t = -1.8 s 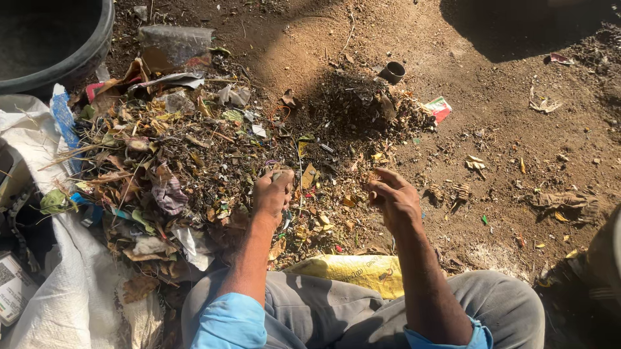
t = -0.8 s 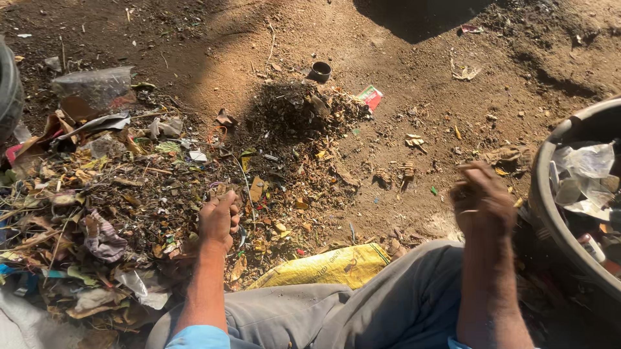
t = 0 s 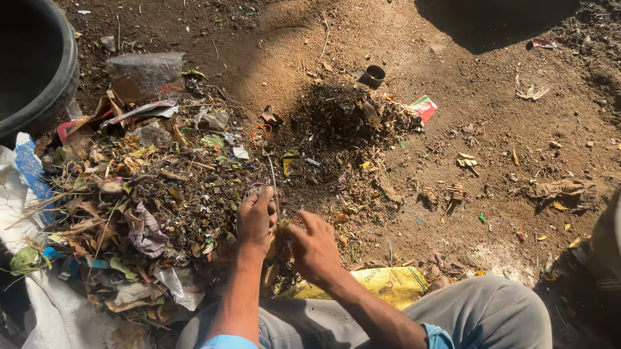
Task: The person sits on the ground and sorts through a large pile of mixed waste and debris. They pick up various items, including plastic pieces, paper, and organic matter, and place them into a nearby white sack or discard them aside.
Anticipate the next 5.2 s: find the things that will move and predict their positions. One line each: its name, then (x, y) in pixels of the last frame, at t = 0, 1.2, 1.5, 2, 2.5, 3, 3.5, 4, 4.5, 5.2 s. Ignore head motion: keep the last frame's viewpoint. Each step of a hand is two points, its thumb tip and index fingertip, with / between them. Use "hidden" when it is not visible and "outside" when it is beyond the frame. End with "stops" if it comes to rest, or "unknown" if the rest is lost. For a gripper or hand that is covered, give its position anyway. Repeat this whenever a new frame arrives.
left hand: (268, 189)/(274, 196) (267, 187)/(277, 195) (269, 189)/(278, 197) (270, 187)/(278, 196) (268, 189)/(276, 197) (265, 187)/(275, 195) (258, 187)/(270, 195) (252, 189)/(264, 196) (248, 187)/(259, 193) (256, 185)/(267, 193)
right hand: (296, 241)/(290, 224) (366, 188)/(364, 179) (353, 203)/(353, 206) (374, 189)/(376, 186) (344, 178)/(360, 159) (330, 195)/(345, 179) (325, 172)/(343, 159) (296, 161)/(306, 149) (317, 158)/(316, 153) (368, 144)/(362, 121)

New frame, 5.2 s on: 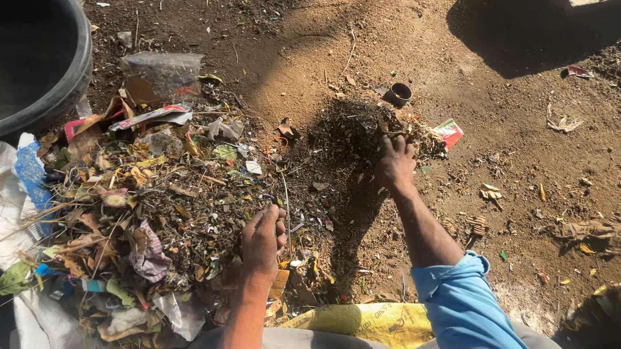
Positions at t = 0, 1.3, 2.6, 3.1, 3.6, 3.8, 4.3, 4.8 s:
left hand: (272, 209)/(283, 217) (274, 213)/(283, 221) (274, 210)/(287, 217) (284, 217)/(291, 224) (276, 213)/(287, 220) (274, 212)/(284, 219) (254, 210)/(266, 215) (254, 209)/(267, 215)
right hand: (390, 165)/(384, 140) (327, 185)/(326, 179) (606, 238)/(612, 235) (383, 201)/(392, 180) (344, 226)/(359, 211) (311, 250)/(320, 229) (318, 263)/(316, 258) (328, 256)/(327, 246)

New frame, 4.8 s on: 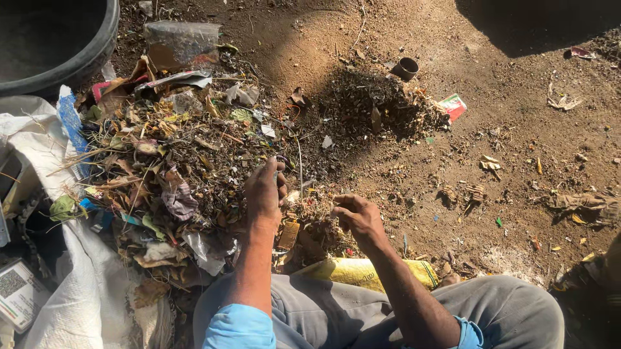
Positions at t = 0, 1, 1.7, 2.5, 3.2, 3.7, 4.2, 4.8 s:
left hand: (272, 159)/(282, 167) (239, 175)/(249, 188) outside/(37, 231) (333, 187)/(329, 187) (343, 186)/(340, 185) (346, 188)/(342, 186) (347, 187)/(344, 185) (348, 194)/(347, 190)
right hand: (337, 211)/(335, 202) (354, 206)/(355, 193) (365, 237)/(366, 227) (403, 90)/(405, 88) (401, 170)/(399, 165) (383, 199)/(379, 184) (368, 223)/(377, 224) (397, 173)/(401, 151)

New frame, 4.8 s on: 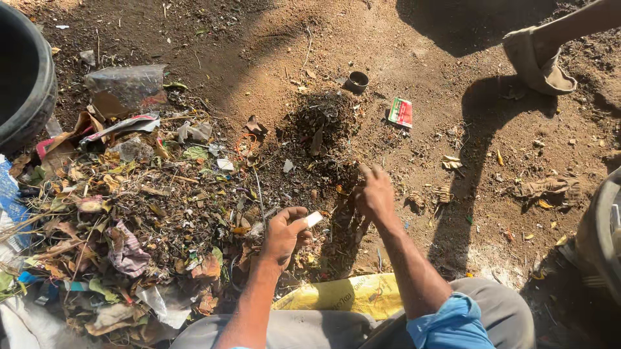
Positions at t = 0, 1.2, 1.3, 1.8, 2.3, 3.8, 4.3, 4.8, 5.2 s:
small white rectangular piece: (312, 219) hidden hidden hidden (279, 230) hidden hidden hidden hidden
left hand: (308, 218)/(308, 212) (263, 200)/(266, 203) (261, 201)/(264, 204) (286, 209)/(286, 208) (282, 203)/(287, 206) (270, 200)/(280, 203) (258, 198)/(266, 200) (249, 197)/(257, 200) (243, 198)/(251, 201)
right hand: (358, 187)/(358, 164) (284, 278)/(275, 276) (279, 272)/(272, 266) (377, 181)/(380, 168) (362, 194)/(362, 182) (312, 240)/(299, 227) (276, 243)/(274, 227) (339, 196)/(331, 181) (327, 188)/(314, 175)

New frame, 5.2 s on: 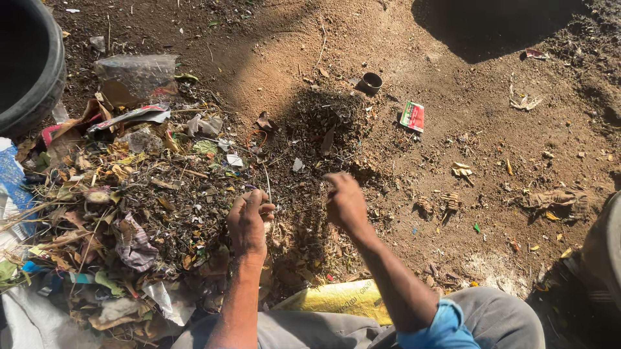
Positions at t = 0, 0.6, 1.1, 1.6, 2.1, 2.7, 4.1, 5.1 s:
left hand: (256, 193)/(263, 196) (263, 192)/(271, 196) (253, 191)/(266, 195) (257, 206)/(259, 197) (255, 201)/(256, 190) (254, 204)/(257, 192) (259, 201)/(266, 190) (292, 207)/(297, 203)
right hand: (338, 186)/(326, 173) (319, 183)/(320, 175) (281, 195)/(279, 185) (306, 244)/(292, 228) (304, 238)/(308, 218) (319, 187)/(316, 170) (355, 190)/(349, 170) (375, 193)/(375, 190)

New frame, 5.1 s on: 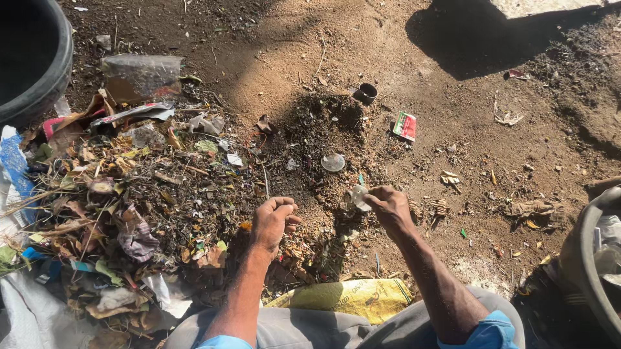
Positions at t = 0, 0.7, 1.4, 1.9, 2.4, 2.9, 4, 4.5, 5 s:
round clear plastic lid: (333, 162) (333, 162) (333, 162) (333, 162) (321, 171) outside hidden hidden hidden
translucent grey plastic piece: (359, 198) (294, 223) (297, 214) (292, 209) (283, 209) (290, 213) (275, 214) (277, 219) (280, 217)
dark red plastic shard: hidden hidden hidden hidden hidden hidden hidden (306, 207) (334, 199)
left hand: (288, 206)/(293, 202) (285, 194)/(297, 202) (290, 203)/(292, 197) (293, 201)/(290, 193) (285, 197)/(283, 191) (291, 201)/(293, 192) (273, 196)/(275, 191) (275, 198)/(277, 193) (276, 198)/(280, 194)
right hand: (366, 196)/(366, 193) (350, 200)/(354, 191) (341, 182)/(336, 180) (353, 164)/(351, 158) (325, 177)/(314, 166) (544, 209)/(563, 214) (326, 216)/(322, 194) (334, 210)/(335, 199) (344, 194)/(349, 184)

